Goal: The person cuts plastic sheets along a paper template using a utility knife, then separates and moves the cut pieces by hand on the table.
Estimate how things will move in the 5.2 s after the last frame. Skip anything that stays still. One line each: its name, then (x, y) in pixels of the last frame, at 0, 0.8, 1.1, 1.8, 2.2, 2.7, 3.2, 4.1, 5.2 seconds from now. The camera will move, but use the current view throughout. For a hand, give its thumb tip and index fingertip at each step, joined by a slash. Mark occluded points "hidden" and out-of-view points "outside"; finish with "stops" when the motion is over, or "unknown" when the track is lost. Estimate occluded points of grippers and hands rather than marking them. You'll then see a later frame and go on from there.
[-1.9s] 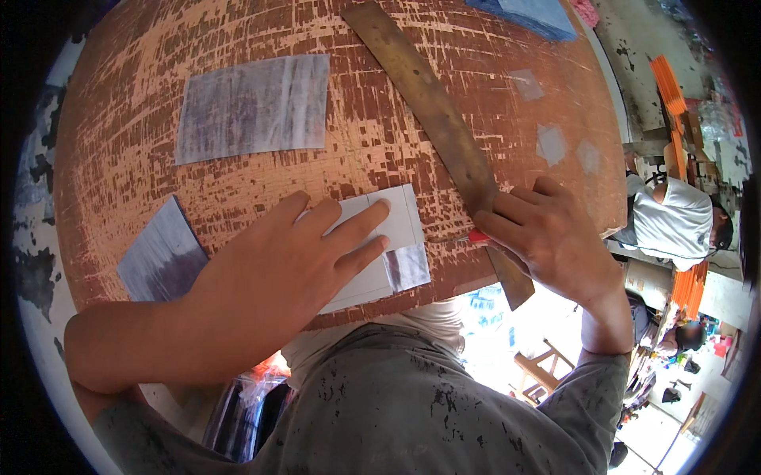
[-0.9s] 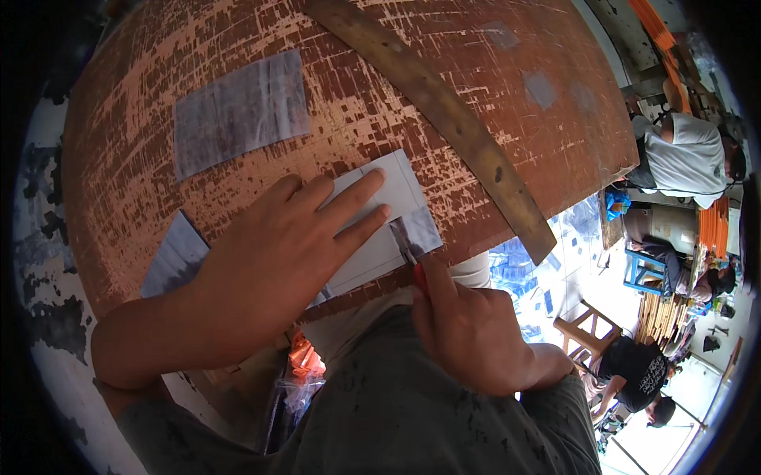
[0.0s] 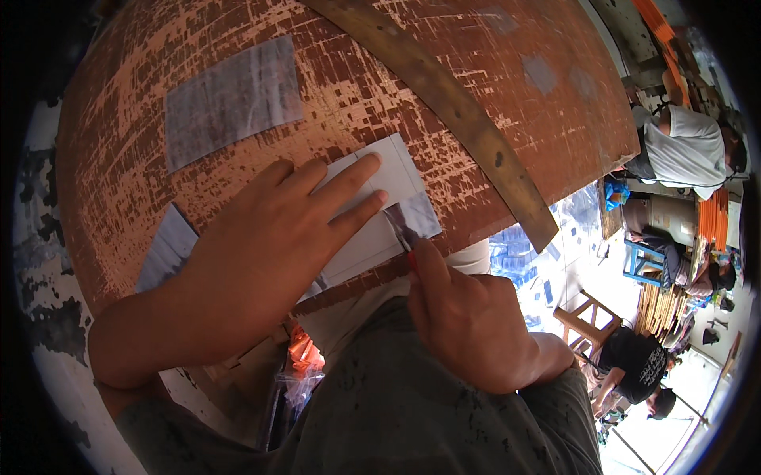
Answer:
red utility knife: (414, 261) (419, 276) (423, 287) (433, 304) (368, 299) (351, 293) (355, 295) (362, 299) (404, 302)
left hand: (302, 241)/(374, 192) (298, 235)/(371, 192) (296, 234)/(370, 192) (300, 226)/(376, 191) (307, 221)/(379, 187) (317, 225)/(372, 191) (318, 231)/(370, 196) (321, 228)/(373, 189) (311, 220)/(375, 184)
right hand: (420, 283)/(423, 247) (428, 304)/(432, 255) (433, 313)/(436, 291) (431, 322)/(433, 289) (377, 322)/(364, 268) (365, 328)/(355, 254) unknown

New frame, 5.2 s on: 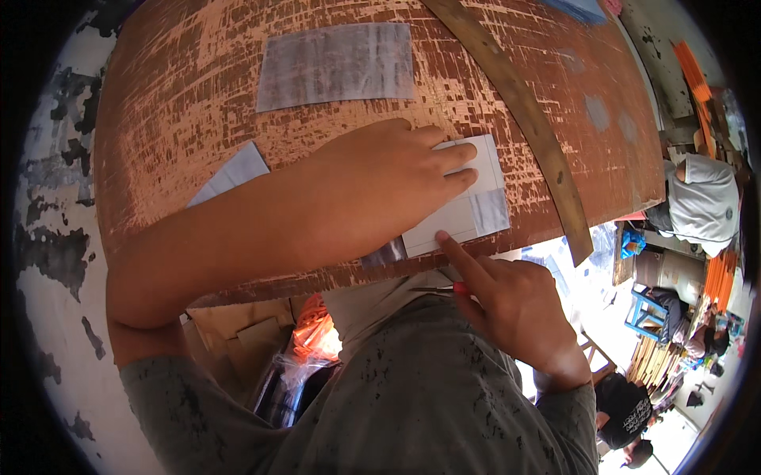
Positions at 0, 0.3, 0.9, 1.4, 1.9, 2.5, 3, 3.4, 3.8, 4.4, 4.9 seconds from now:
red utility knife: (460, 289) (462, 289) (468, 292) (467, 295) (469, 292) (469, 293) (459, 257) (417, 223) (414, 225) (420, 222) (436, 216)
white paper template: (440, 204) (437, 197) (430, 194) stops
left hand: (399, 192)/(463, 174) (384, 211)/(407, 194) (362, 213)/(396, 195) (352, 221)/(398, 198) (350, 219)/(396, 196) (346, 218)/(395, 196) (363, 216)/(394, 192) (368, 217)/(390, 200) (366, 221)/(382, 204) (365, 220)/(387, 201) (365, 218)/(390, 198)
right hand: (465, 291)/(444, 236) (465, 297)/(442, 236) (463, 300)/(448, 236) (461, 303)/(447, 239) (464, 302)/(447, 238) (461, 303)/(445, 238) (462, 277)/(453, 239) (452, 243)/(425, 210) (446, 241)/(420, 209) (455, 238)/(443, 219) (473, 230)/(468, 219)

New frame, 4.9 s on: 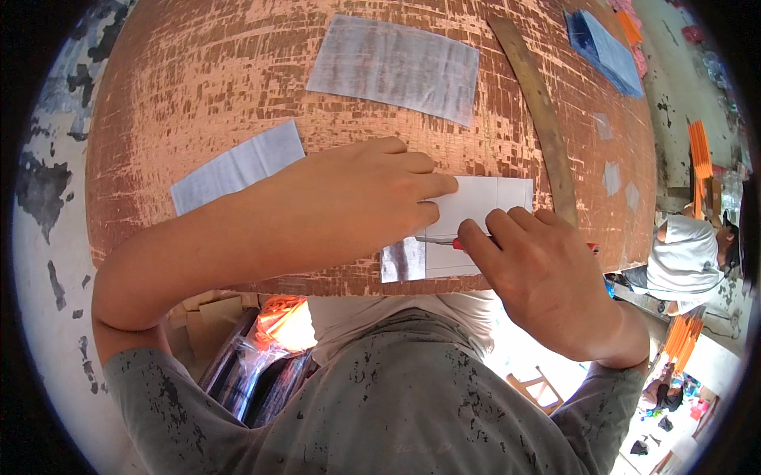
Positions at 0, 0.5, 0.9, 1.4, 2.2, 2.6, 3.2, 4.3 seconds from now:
red utility knife: (461, 243) (464, 243) (463, 240) (541, 289) (522, 315) (528, 309) (519, 308) (532, 287)
white paper template: (459, 217) (460, 218) (459, 223) (457, 214) (464, 337) (464, 332) (457, 334) (475, 309)
translucent plastic sheet: (447, 234) (447, 234) (447, 234) (447, 234) (447, 234) (453, 224) (425, 129) (398, 77)
thin bunch of translucent plastic sheets: (239, 172) (239, 172) (239, 172) (239, 172) (239, 172) (239, 172) (239, 172) (228, 203)
left hand: (392, 230)/(418, 215) (392, 225)/(422, 214) (390, 222)/(423, 211) (378, 215)/(409, 194) (391, 316)/(406, 302) (388, 267)/(382, 198) (355, 202)/(386, 90) (215, 235)/(182, 176)
right hand: (492, 263)/(491, 253) (498, 262)/(496, 252) (494, 259)/(496, 257) (521, 294)/(535, 268) (484, 320)/(497, 289) (492, 311)/(502, 304) (484, 310)/(494, 299) (496, 288)/(505, 285)

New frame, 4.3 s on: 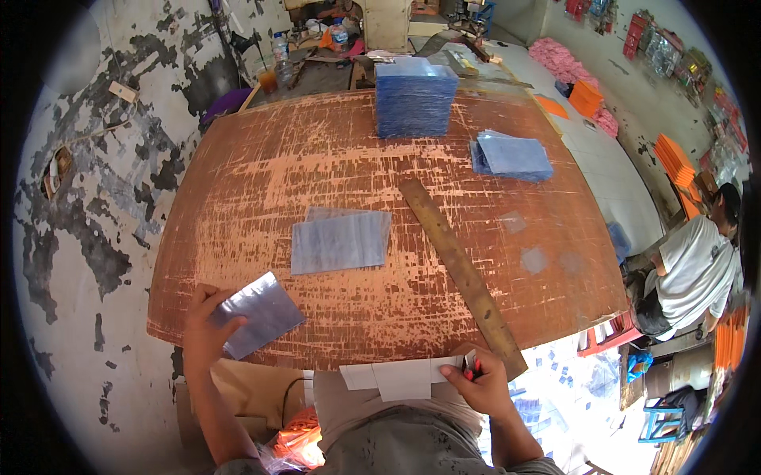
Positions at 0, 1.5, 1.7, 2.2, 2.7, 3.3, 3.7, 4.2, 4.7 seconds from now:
red utility knife: (473, 367) (511, 332) (463, 341) (435, 333) (430, 335) (430, 335) (435, 333) (506, 300) (479, 319)
white paper template: (402, 376) (487, 288) stops
thin bunch of translucent plastic sheets: (257, 315) (356, 335) (377, 329) (382, 307) (377, 312) (377, 313) (373, 311) (228, 322) (233, 285)
translucent plastic sheet: hidden hidden hidden hidden hidden hidden (385, 310) (418, 301) (384, 325)
left hand: (247, 330)/(231, 291) (315, 319)/(309, 304) (338, 303)/(322, 275) (392, 332)/(365, 282) (385, 331)/(365, 308) (384, 328)/(367, 313) (377, 324)/(363, 317) (177, 315)/(184, 321) (245, 299)/(239, 302)
right hand: (437, 371)/(449, 369) (478, 330)/(489, 307) (419, 342)/(417, 321) (392, 331)/(390, 314) (384, 346)/(379, 308) (383, 343)/(378, 307) (389, 335)/(391, 314) (478, 286)/(479, 278) (459, 321)/(473, 299)

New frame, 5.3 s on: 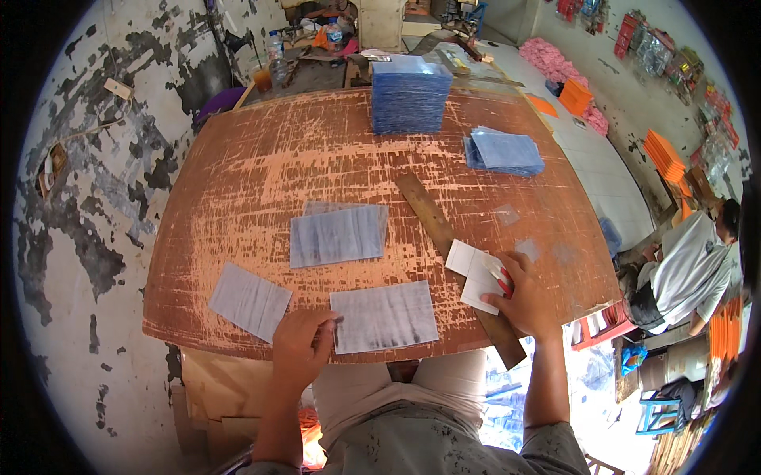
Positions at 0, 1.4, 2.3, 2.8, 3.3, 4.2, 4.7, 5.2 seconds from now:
red utility knife: (505, 284) (408, 315) (450, 342) (451, 341) (448, 341) (447, 342) (444, 340) (449, 332)
white paper template: (480, 273) (379, 323) (380, 310) stops
translucent plastic sheet: (384, 317) (379, 341) (394, 334) (397, 336) (392, 334) (392, 332) (392, 329) (395, 324)
left hand: (331, 329)/(328, 317) (361, 346)/(340, 316) (372, 362)/(359, 323) (374, 363)/(362, 329) (371, 364)/(359, 327) (371, 363)/(355, 332) (371, 361)/(357, 330) (371, 355)/(363, 319)
right hand: (484, 298)/(500, 257) (410, 319)/(397, 298) (444, 349)/(437, 314) (445, 348)/(436, 313) (443, 347)/(434, 310) (442, 351)/(433, 309) (438, 349)/(433, 309) (438, 340)/(436, 303)

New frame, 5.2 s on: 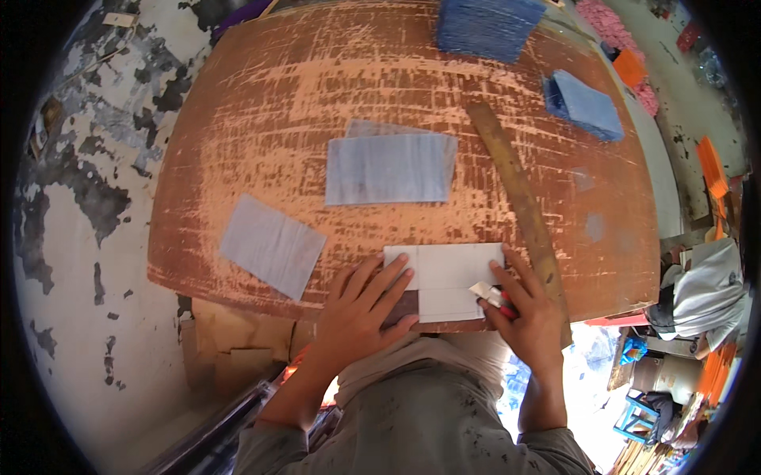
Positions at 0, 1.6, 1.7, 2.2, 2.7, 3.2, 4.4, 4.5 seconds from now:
red utility knife: (502, 302) (497, 302) (495, 303) (493, 302) (491, 307) (540, 315) (531, 285) (532, 285)
left hand: (409, 316)/(407, 274) (407, 319)/(401, 276) (407, 318)/(400, 277) (418, 301)/(436, 264) (415, 298)/(467, 265) (414, 306)/(442, 275) (422, 304)/(469, 276) (420, 305)/(469, 277)
right hand: (486, 307)/(494, 266) (481, 307)/(491, 267) (481, 308)/(490, 268) (477, 308)/(489, 267) (477, 317)/(491, 272) (528, 330)/(532, 299) (518, 304)/(507, 282) (518, 304)/(508, 282)

